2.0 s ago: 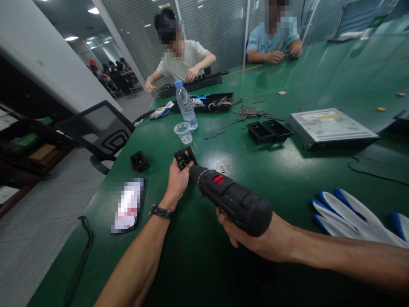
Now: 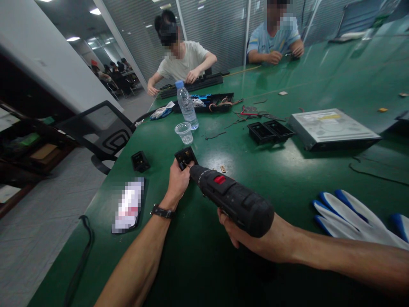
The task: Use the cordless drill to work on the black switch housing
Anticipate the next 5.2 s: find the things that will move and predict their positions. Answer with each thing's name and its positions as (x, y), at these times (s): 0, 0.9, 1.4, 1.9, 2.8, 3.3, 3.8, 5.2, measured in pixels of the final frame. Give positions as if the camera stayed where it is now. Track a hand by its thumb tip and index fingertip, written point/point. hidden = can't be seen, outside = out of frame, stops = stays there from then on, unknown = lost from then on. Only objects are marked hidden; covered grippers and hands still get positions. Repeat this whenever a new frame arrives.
black cordless drill: (233, 200) (230, 197) (243, 165) (248, 170) (255, 173) (254, 174) (255, 173) (262, 184)
black switch housing: (185, 158) (183, 158) (184, 164) (185, 169) (175, 190) (175, 190) (188, 170) (192, 163)
right hand: (224, 227)/(209, 201) (221, 227)/(216, 216) (234, 186)/(229, 195) (249, 182)/(235, 191) (252, 183)/(243, 194) (253, 183)/(242, 192) (253, 184)/(242, 193) (251, 201)/(243, 212)

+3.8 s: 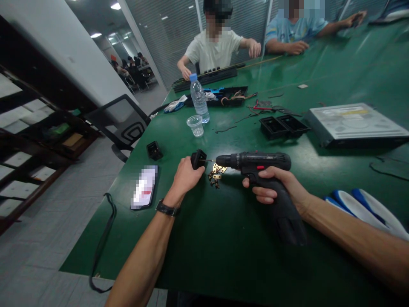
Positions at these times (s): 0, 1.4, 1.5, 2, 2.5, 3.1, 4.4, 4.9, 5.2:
black cordless drill: (262, 165) (268, 175) (268, 175) (269, 179) stops
left hand: (203, 167)/(196, 164) (210, 161)/(203, 155) stops
right hand: (260, 175)/(247, 183) (256, 190)/(247, 199) (256, 191)/(248, 200) (255, 197)/(252, 205) stops

